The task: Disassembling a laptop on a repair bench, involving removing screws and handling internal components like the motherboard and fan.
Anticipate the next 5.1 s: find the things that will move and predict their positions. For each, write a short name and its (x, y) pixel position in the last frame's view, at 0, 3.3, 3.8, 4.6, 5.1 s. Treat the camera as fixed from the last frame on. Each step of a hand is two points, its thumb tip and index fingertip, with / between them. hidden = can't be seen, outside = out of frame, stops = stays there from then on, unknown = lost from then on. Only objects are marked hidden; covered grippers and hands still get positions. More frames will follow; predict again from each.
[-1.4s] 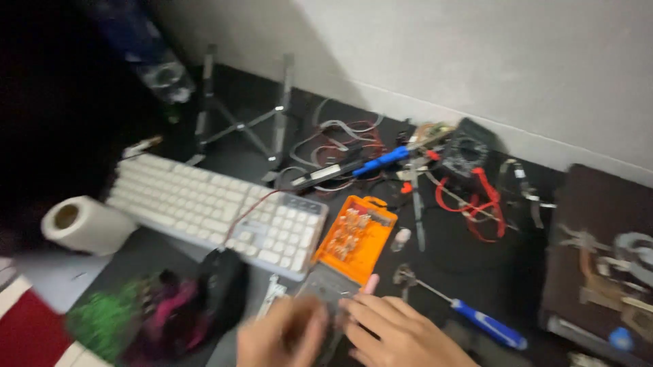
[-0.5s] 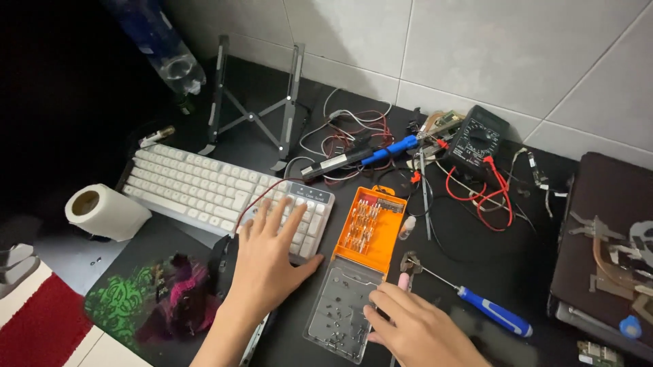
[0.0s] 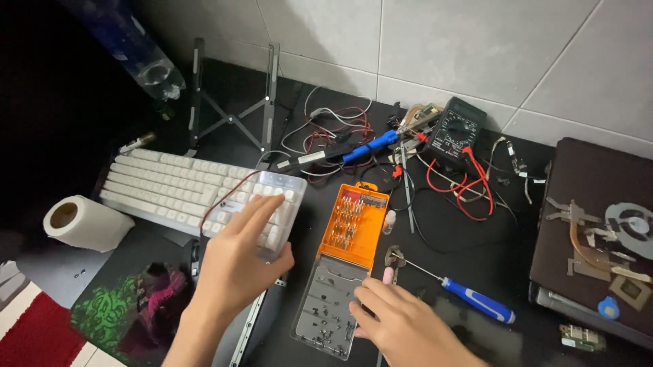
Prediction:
right hand: (357, 331)/(360, 316) outside outside outside outside

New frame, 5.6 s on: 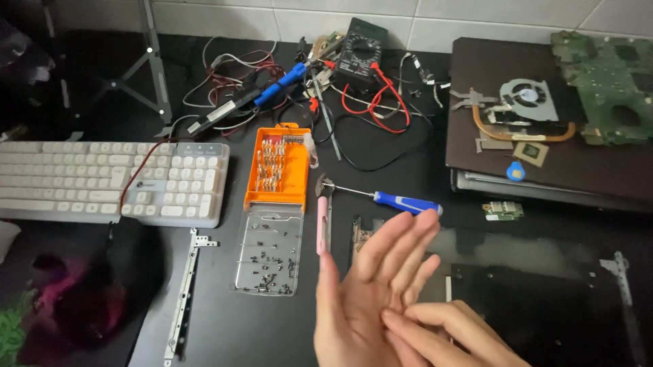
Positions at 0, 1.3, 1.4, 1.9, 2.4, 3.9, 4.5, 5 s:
left hand: (324, 257)/(409, 218) (411, 326)/(412, 324) (404, 321)/(407, 321) (379, 292)/(387, 296) (362, 254)/(375, 256) (351, 290)/(360, 285) stops
right hand: (394, 342)/(390, 340) (418, 322)/(402, 321) (406, 317)/(398, 318) (378, 295)/(376, 295) (373, 257)/(373, 257) (346, 218)/(367, 231) (374, 214)/(370, 227) (388, 205)/(369, 221)

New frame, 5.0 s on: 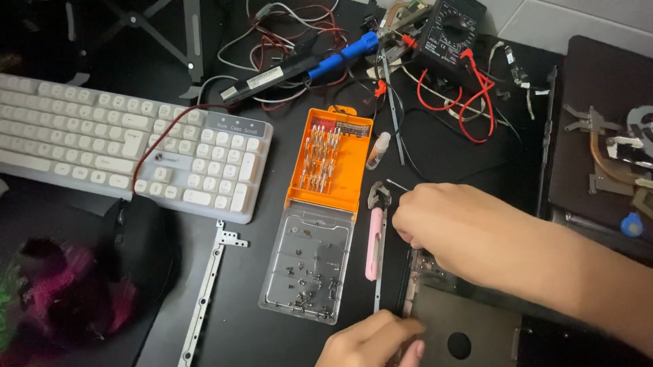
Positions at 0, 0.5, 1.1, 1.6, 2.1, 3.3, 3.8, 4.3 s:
blue-handled screwdriver: (398, 186) (398, 186) (398, 186) (398, 186) (398, 186) (528, 251) (443, 194) (440, 199)
left hand: (420, 341)/(425, 335) (421, 339)/(429, 332) (424, 344)/(429, 334) (423, 334)/(428, 327) (423, 331)/(428, 330) (522, 285)/(537, 265) (465, 235)/(475, 229) (462, 231)/(471, 229)
right hand: (459, 232)/(433, 247) (429, 215)/(422, 227) (420, 236)/(425, 251) (436, 234)/(452, 246) (421, 236)/(416, 245) (559, 295)/(607, 202) (585, 286)/(585, 225) (572, 285)/(572, 234)

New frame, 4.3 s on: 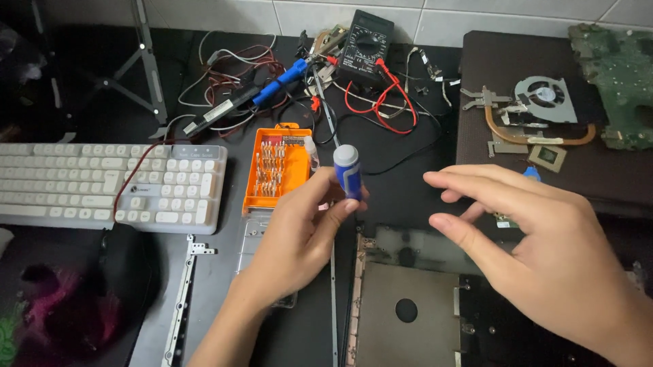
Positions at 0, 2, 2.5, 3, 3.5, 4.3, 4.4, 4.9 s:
blue-handled screwdriver: (350, 181) (371, 195) (366, 194) (365, 191) (373, 202) (362, 199) (365, 199) (367, 196)
orange and black screwdriver: hidden outside (431, 210) (385, 140) (509, 113) (404, 184) (445, 140) (409, 190)
left hand: (352, 199)/(361, 197) (377, 228)/(368, 232) (369, 224)/(358, 228) stops
right hand: (439, 226)/(432, 186) outside/(616, 278) (448, 223)/(464, 226) (418, 205)/(443, 215) (509, 201)/(485, 231) (444, 212)/(488, 234) (461, 188)/(500, 233) (432, 247)/(458, 271)

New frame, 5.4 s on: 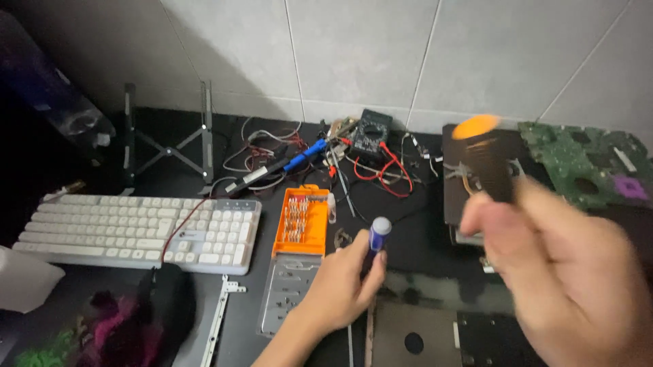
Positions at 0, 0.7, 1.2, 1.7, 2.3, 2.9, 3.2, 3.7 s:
orange and black screwdriver: (491, 168) (425, 208) (444, 197) (435, 202) (437, 110) (404, 147) (390, 163) (447, 154)
left hand: (381, 257)/(370, 260) (381, 258)/(371, 261) (387, 254)/(369, 265) (385, 252)/(373, 261) (387, 253)/(377, 263) (389, 259)/(381, 268) (387, 254)/(387, 259) (384, 252)/(380, 259)
right hand: (481, 223)/(458, 245) (417, 256)/(442, 261) (457, 221)/(427, 224) (433, 211)/(441, 198) (435, 113)/(415, 172) (373, 134)/(396, 208) (362, 140)/(391, 205) (363, 172)/(391, 238)

